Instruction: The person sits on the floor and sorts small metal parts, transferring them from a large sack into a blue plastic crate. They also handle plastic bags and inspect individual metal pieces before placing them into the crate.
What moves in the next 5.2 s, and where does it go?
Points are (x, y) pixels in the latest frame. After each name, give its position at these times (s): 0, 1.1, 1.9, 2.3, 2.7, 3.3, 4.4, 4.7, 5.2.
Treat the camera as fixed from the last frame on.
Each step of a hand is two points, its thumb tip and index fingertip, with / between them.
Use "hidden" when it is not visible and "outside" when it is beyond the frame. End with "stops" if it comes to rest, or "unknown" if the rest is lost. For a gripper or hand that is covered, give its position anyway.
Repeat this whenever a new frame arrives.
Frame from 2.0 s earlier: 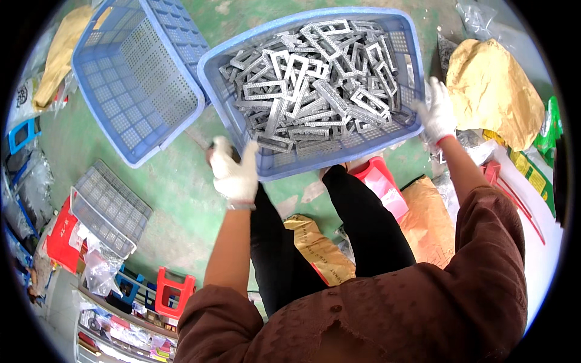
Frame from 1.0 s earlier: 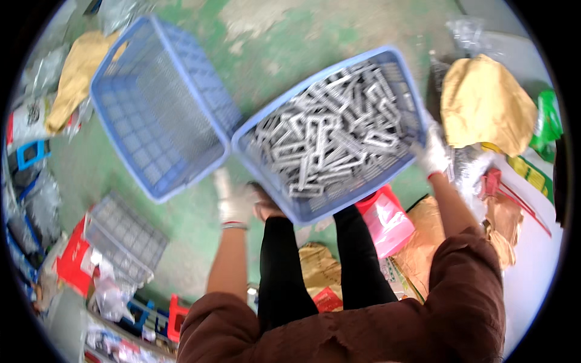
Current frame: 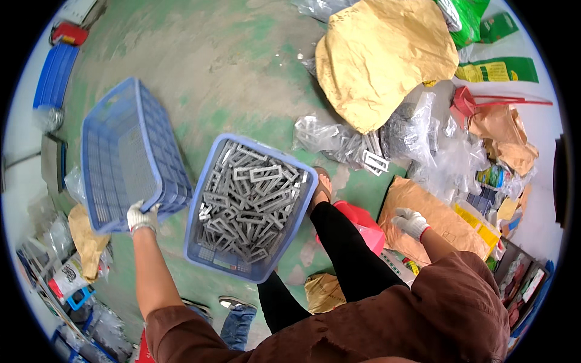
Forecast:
empty blue crate: (132, 156) (257, 54) stops
tan sack with red-brown lining: (383, 56) (385, 58) (403, 58) (454, 33) (43, 194) (179, 333) (196, 306) (194, 302) (207, 291)
left hand: (141, 201)/(144, 198) (216, 204)/(215, 202) (239, 299)/(237, 301) (244, 311)/(238, 296) outside/(194, 361) outside (195, 348)/(196, 343) (196, 345)/(199, 341) (213, 358)/(214, 351)
right hand: (394, 220)/(395, 213) (440, 73)/(457, 64) (455, 47)/(453, 49) unknown

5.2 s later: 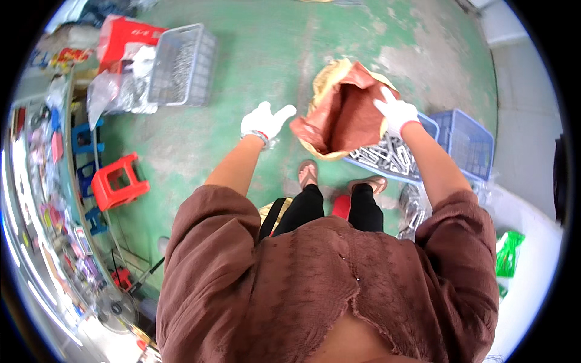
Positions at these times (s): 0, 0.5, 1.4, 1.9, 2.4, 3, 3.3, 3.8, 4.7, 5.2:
tan sack with red-brown lining: (345, 109) (341, 111) (352, 120) stops
clear plastic bag: hidden hidden (103, 99) (103, 99) (103, 99) (60, 134) (66, 110) (116, 202) (252, 94) (278, 113)
left hand: (294, 111)/(265, 109) (215, 239)/(216, 247) (116, 186)/(125, 190) (104, 160)/(115, 159) (102, 120)/(111, 121) (55, 133)/(56, 125) (48, 133)/(48, 130) (72, 209)/(75, 213) (187, 92)/(199, 91) (197, 108)/(235, 91)
right hand: (390, 117)/(379, 104) (390, 140)/(379, 117) (246, 109)/(258, 107) (169, 69)/(178, 65) (163, 152)/(173, 150) (132, 149)/(143, 143) (117, 162)/(130, 140) (169, 267)/(185, 222) (211, 241)/(217, 247) (247, 264)/(255, 271)

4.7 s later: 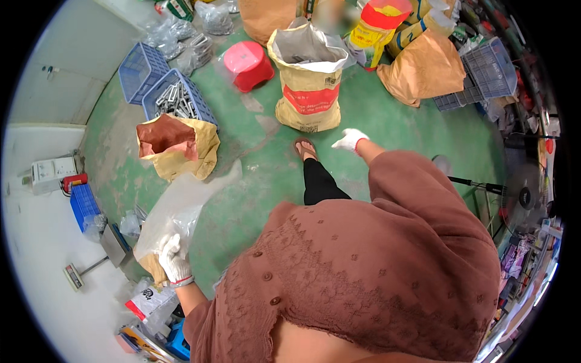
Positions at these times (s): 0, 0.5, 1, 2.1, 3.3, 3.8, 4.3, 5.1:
clear plastic bag: (182, 211) (178, 187) (144, 181) (144, 82) (304, 39) (275, 76) (231, 92) (226, 107)
left hand: (172, 245)/(170, 238) (137, 222)/(135, 212) (101, 183)/(96, 173) (155, 81)/(157, 69) (367, 64)/(346, 49) (294, 33)/(261, 20) (206, 77)/(198, 55) (200, 90)/(188, 76)
right hand: (332, 146)/(341, 136) (325, 97)/(332, 86) (322, 118)/(329, 115) (358, 165)/(368, 167) (551, 198)/(551, 207) (548, 190)/(549, 203) (542, 184)/(543, 200) (544, 189)/(549, 202)

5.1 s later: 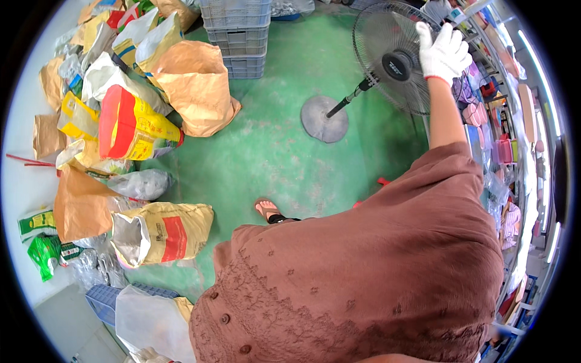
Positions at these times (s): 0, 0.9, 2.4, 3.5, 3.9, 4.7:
clear plastic bag: (153, 325) outside outside outside outside (215, 362)
small red stool with pink seat: (134, 249) (134, 249) (134, 249) (125, 256) (125, 255) (134, 276)
left hand: (140, 357)/(130, 351) outside outside outside outside outside
right hand: (420, 26)/(447, 28) (181, 241)/(184, 224) (109, 269)/(108, 260) (121, 263)/(120, 254) (126, 258)/(126, 253) (116, 233)/(114, 227)

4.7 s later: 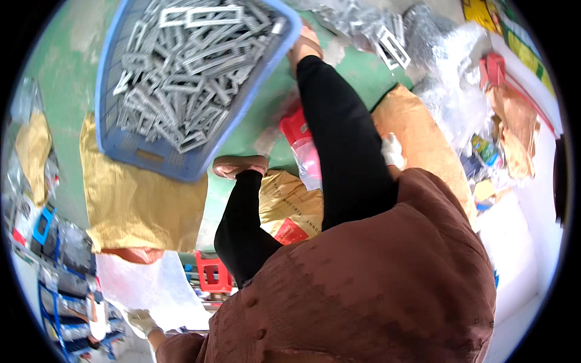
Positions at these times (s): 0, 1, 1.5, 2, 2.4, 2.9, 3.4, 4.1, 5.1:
clear plastic bag: (150, 290) (185, 272) (204, 286) (202, 315) (214, 358) (146, 289) (178, 302) hidden hidden
left hand: (126, 311)/(133, 316) (187, 315)/(179, 314) (200, 315)/(195, 313) (195, 342)/(184, 339) (219, 352)/outside (209, 297)/(200, 297) (172, 344)/(145, 337) (143, 340)/(116, 332) (151, 347)/(128, 339)
right hand: (372, 144)/(378, 142) (249, 87)/(236, 77) (344, 89)/(309, 28) (112, 248)/(87, 223) (112, 284)/(127, 274) (19, 234)/(26, 206) (192, 306)/(167, 289) (150, 362)/(128, 351) outside

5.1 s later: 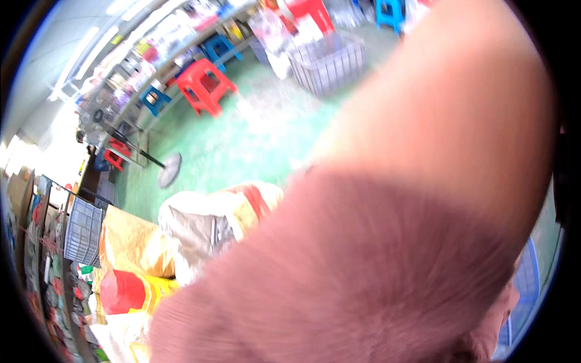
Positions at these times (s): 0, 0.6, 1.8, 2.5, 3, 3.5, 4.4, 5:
clear plastic bag: hidden (440, 96) (414, 98) (413, 86) (460, 56) (475, 86) (502, 92) (462, 125)
left hand: (495, 81)/(496, 77) (430, 32)/(427, 38) (415, 39)/(415, 22) (399, 6)/outside outside outside outside/(466, 2) (481, 182)/(475, 144)
right hand: (493, 35)/(475, 21) (440, 51)/(432, 49) (342, 18)/(344, 19) (304, 21)/(322, 14) (303, 14)/outside (501, 44)/(503, 26) (503, 179)/(499, 172) (490, 163)/(486, 152)

